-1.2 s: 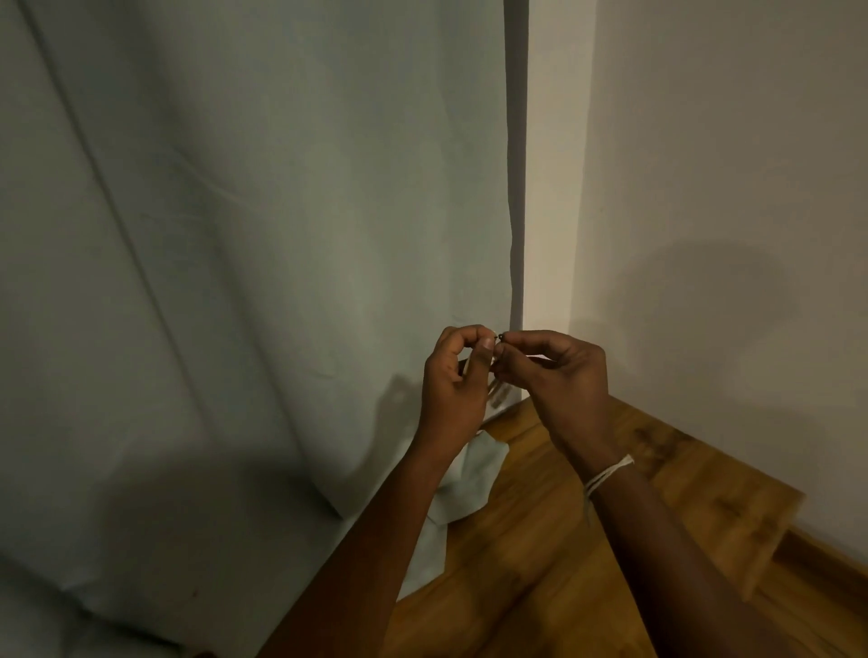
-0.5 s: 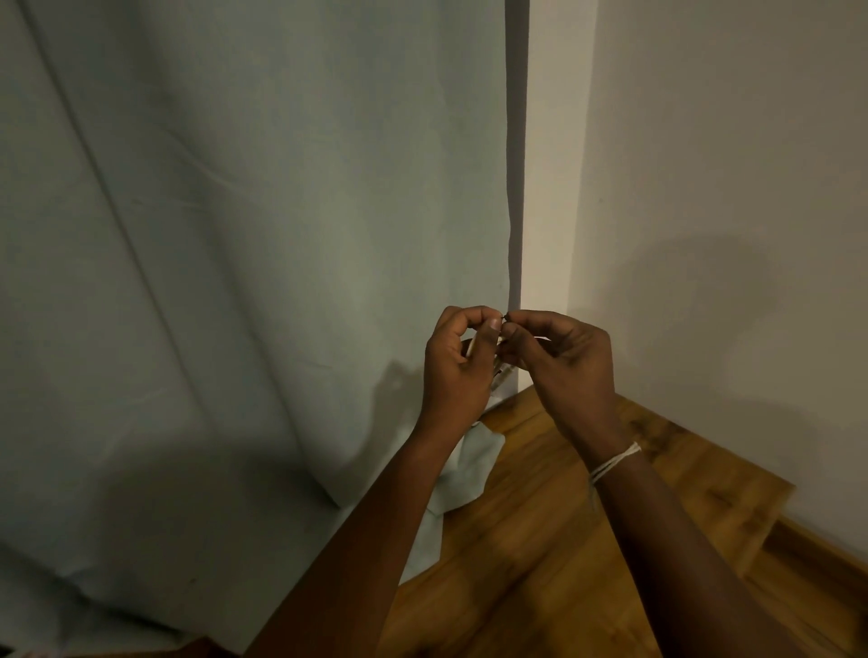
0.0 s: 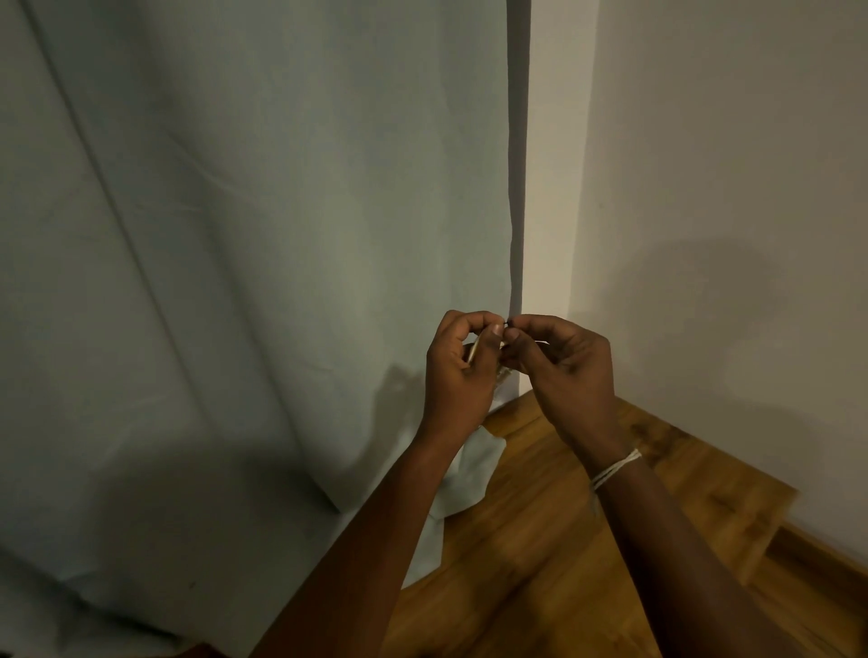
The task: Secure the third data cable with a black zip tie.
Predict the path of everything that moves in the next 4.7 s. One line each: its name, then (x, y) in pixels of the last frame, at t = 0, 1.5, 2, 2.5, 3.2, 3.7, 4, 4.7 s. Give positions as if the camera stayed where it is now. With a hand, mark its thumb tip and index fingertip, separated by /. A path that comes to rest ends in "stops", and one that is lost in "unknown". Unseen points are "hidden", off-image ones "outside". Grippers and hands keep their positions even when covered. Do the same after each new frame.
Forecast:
coiled white data cable with black zip tie: (498, 358) (494, 375) (497, 383) (504, 382) (522, 422) (528, 426) (527, 426) (581, 402)
left hand: (491, 323)/(495, 321) (488, 339)/(495, 336) (492, 353)/(499, 344) (512, 369)/(507, 364) (530, 381)/(541, 383) (537, 381)/(550, 392) (534, 389)/(546, 393) (574, 379)/(580, 381)
right hand: (513, 330)/(509, 318) (506, 342)/(495, 335) (507, 344)/(496, 350) (529, 348)/(512, 360) (543, 360)/(536, 372) (556, 362)/(541, 380) (562, 370)/(546, 389) (596, 389)/(587, 398)

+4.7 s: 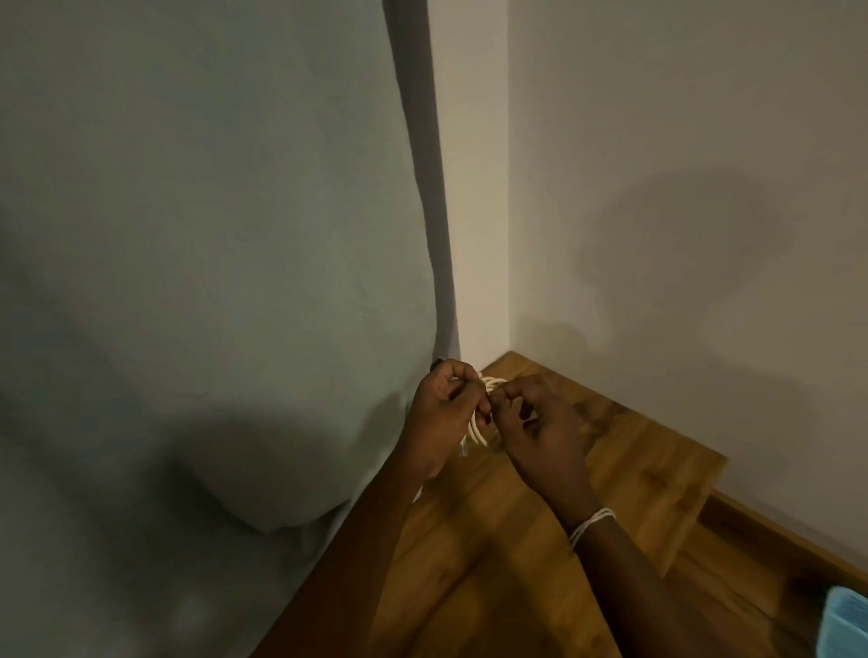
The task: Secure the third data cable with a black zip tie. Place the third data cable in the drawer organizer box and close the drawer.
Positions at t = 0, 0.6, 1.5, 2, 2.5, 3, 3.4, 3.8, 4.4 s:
coiled white data cable with black zip tie: (483, 407) (545, 390) outside outside outside outside outside outside outside
wooden drawer: (759, 601) (759, 601) (759, 601) (759, 601) (759, 601) (759, 601) (759, 601) outside outside
left hand: (477, 381)/(483, 383) (531, 379)/(528, 371) outside outside outside outside outside (663, 557)/(673, 531) (610, 637)/(627, 605)
right hand: (494, 394)/(487, 404) (530, 407)/(535, 383) outside outside outside outside outside outside outside

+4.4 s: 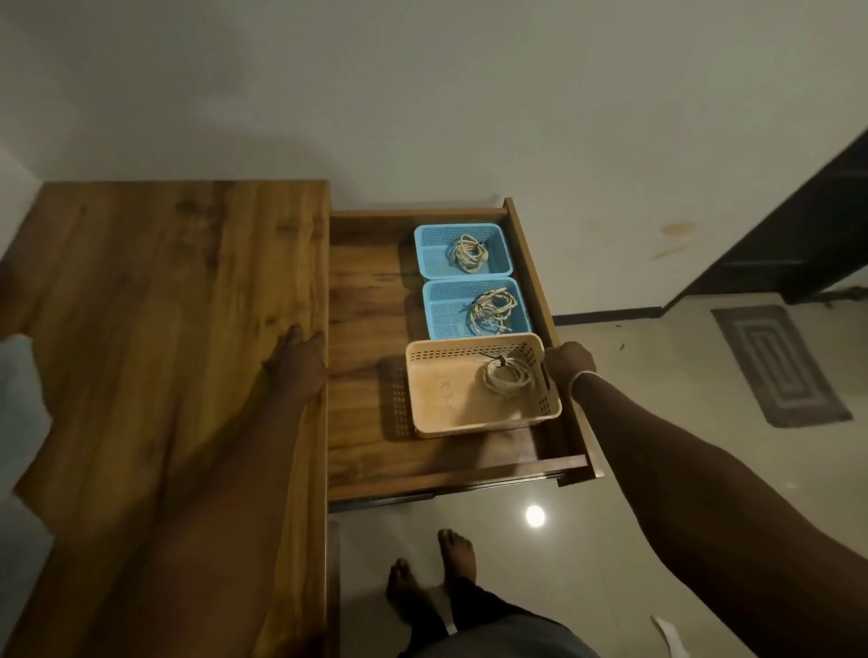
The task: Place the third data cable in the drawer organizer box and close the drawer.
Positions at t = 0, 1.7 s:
right hand: (545, 352)/(549, 365) (318, 332)/(319, 369)

